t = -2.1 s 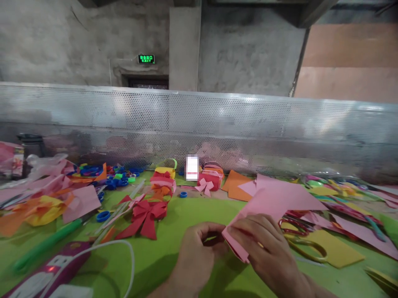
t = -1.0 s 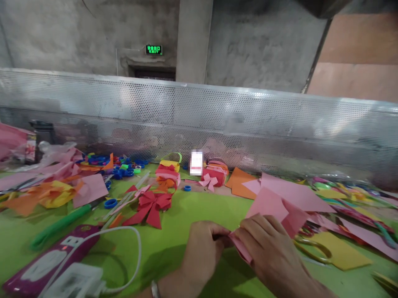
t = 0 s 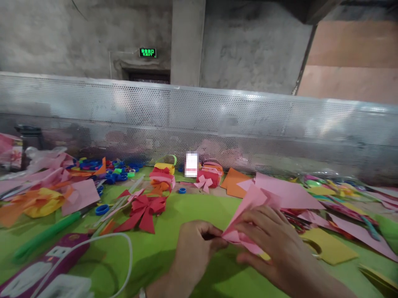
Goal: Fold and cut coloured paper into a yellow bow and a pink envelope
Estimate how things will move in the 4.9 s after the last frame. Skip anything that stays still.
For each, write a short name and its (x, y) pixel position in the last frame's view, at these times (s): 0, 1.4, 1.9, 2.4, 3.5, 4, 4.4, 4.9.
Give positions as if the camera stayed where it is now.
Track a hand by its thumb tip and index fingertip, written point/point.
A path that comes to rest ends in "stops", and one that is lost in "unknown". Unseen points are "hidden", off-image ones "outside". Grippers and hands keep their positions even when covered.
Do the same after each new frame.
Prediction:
pink folded paper: (248, 215) (249, 209) (232, 198) (238, 194) (229, 199) (229, 199) stops
left hand: (227, 243)/(227, 240) (220, 232)/(224, 245) (225, 221)/(219, 230) (211, 218)/(201, 212) (213, 221)/(216, 225) (214, 222)/(215, 225) (218, 227)/(221, 233) (214, 227)/(218, 225)
right hand: (239, 239)/(238, 235) (256, 235)/(238, 226) (242, 230)/(231, 210) (240, 221)/(236, 210) (251, 206)/(237, 212) (241, 207)/(234, 214) (242, 206)/(235, 214) (240, 210)/(239, 213)

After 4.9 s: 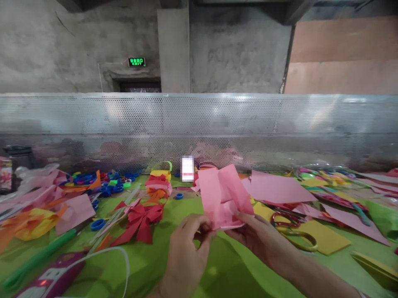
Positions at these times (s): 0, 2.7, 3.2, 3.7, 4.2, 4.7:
pink folded paper: (224, 199) (240, 227) (231, 234) (236, 223) (223, 211) (218, 212)
right hand: (234, 212)/(233, 215) (229, 224)/(222, 223) (228, 233)/(223, 229) (228, 224)/(226, 235) (227, 221)/(227, 231) (228, 225)/(230, 239)

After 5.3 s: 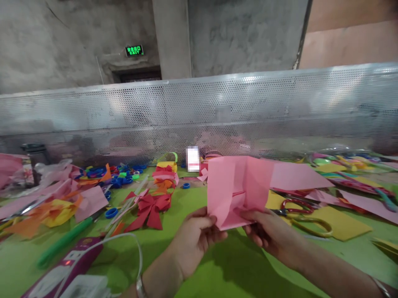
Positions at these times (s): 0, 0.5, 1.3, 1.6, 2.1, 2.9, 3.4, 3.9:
pink folded paper: (238, 192) (241, 194) (252, 199) (263, 208) (257, 196) (232, 182) (209, 184) (210, 192)
left hand: (217, 220)/(220, 214) (223, 223)/(225, 215) (222, 219)/(228, 223) (230, 220)/(225, 230) (239, 222)/(236, 237) (211, 200)/(222, 209) (228, 221)/(220, 209) unknown
right hand: (238, 213)/(246, 221) (241, 213)/(248, 223) (229, 224)/(236, 233) (239, 226)/(242, 234) (234, 223)/(246, 238) (244, 200)/(242, 196) (242, 205)/(250, 194) (238, 208)/(234, 200)

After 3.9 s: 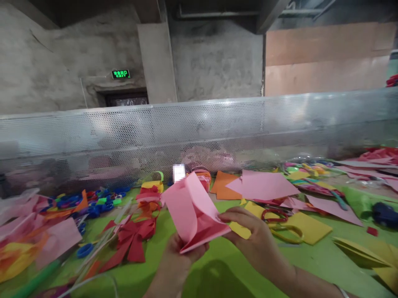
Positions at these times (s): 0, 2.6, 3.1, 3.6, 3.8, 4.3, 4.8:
pink folded paper: (194, 214) (214, 251) (213, 261) (218, 279) (221, 296) outside (218, 295)
right hand: (220, 228)/(217, 220) (225, 270)/(225, 260) (220, 276)/(211, 234) (225, 238)/(217, 232) (225, 245)/(215, 240) (219, 275)/(208, 251) (216, 256)/(213, 259)

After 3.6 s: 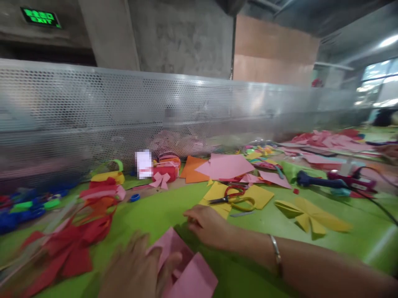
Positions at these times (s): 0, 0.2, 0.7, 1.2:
pink folded paper: (182, 267) (184, 284) (180, 293) (179, 286)
left hand: (171, 260)/(160, 259) (169, 261)/(167, 235) (162, 271)/(169, 256) (163, 257)/(176, 251)
right hand: (190, 224)/(182, 220) (190, 232)/(180, 228) (182, 264)/(172, 243) (178, 247)/(175, 251)

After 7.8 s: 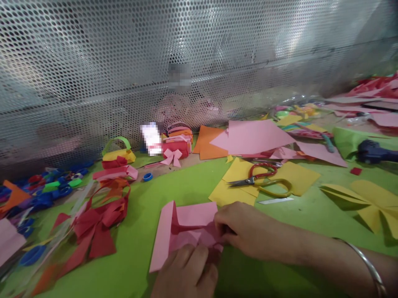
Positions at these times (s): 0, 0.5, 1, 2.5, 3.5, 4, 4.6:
pink folded paper: (187, 236) (184, 235) (199, 271) (226, 276) (227, 285) (226, 290) (211, 288)
right hand: (228, 235)/(224, 240) (230, 249)/(221, 259) (233, 247)/(229, 271) unknown

